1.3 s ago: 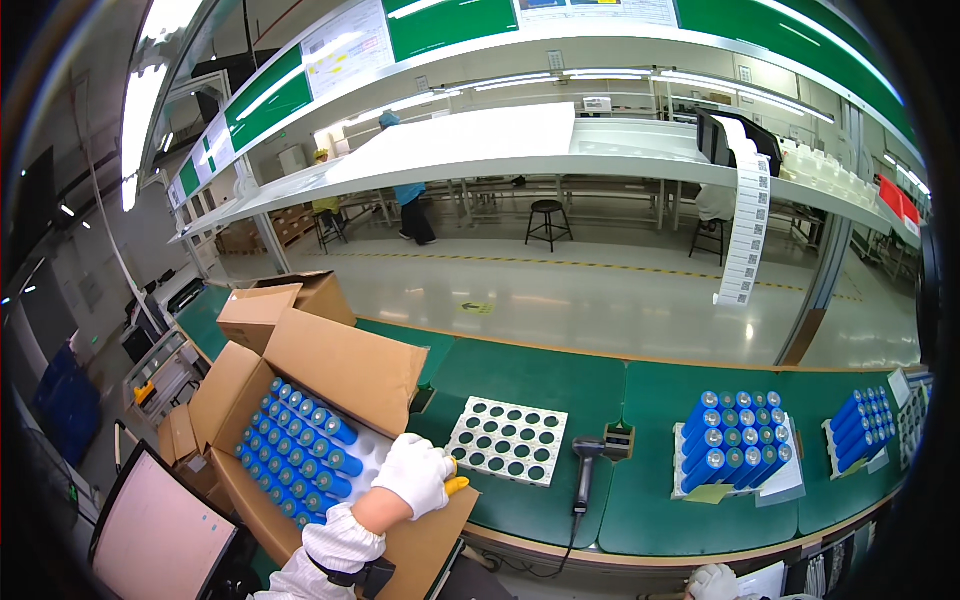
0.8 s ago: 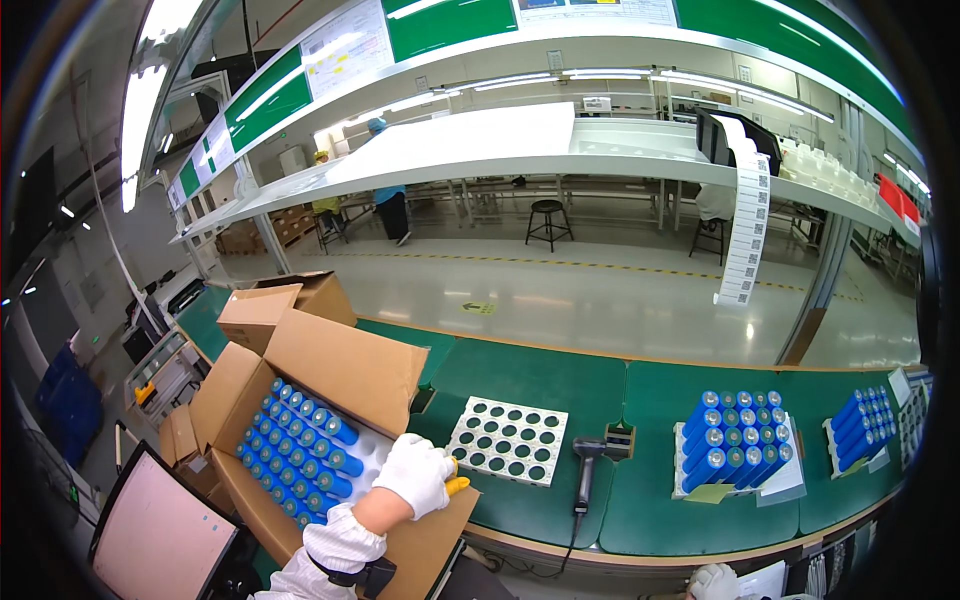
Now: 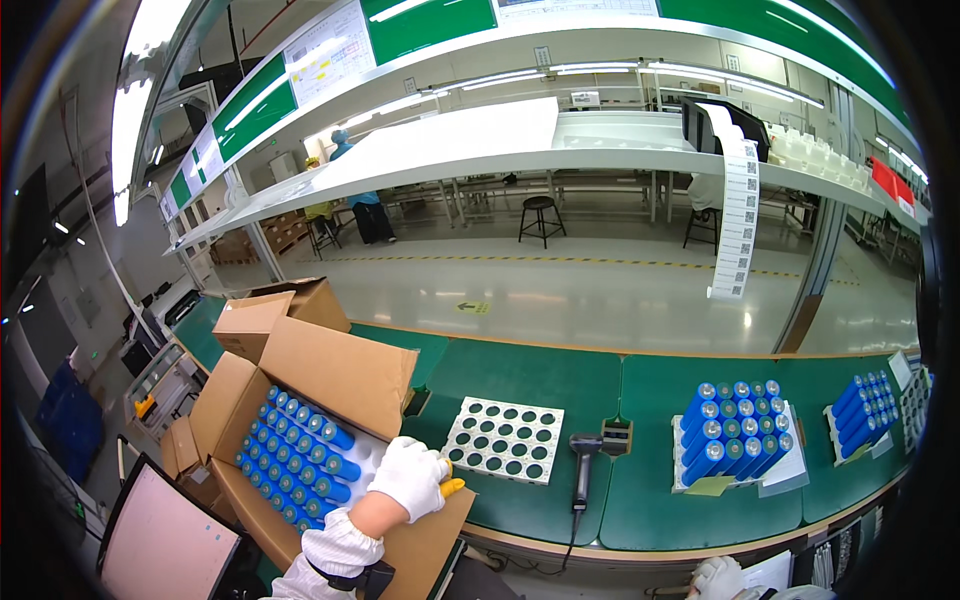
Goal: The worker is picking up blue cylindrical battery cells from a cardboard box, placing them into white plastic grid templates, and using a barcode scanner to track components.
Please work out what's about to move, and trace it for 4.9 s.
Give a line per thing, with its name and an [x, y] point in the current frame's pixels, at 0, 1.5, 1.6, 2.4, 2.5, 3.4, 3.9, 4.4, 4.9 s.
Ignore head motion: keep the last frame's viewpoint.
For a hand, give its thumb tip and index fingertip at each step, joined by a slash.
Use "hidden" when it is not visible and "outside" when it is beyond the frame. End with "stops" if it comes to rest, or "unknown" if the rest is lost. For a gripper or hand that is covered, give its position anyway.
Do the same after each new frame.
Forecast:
left hand: [450, 487]/[435, 480] [451, 487]/[436, 479] [451, 487]/[435, 479] [451, 487]/[436, 477] [451, 487]/[436, 477] [450, 487]/[435, 478] [429, 486]/[427, 481] unknown

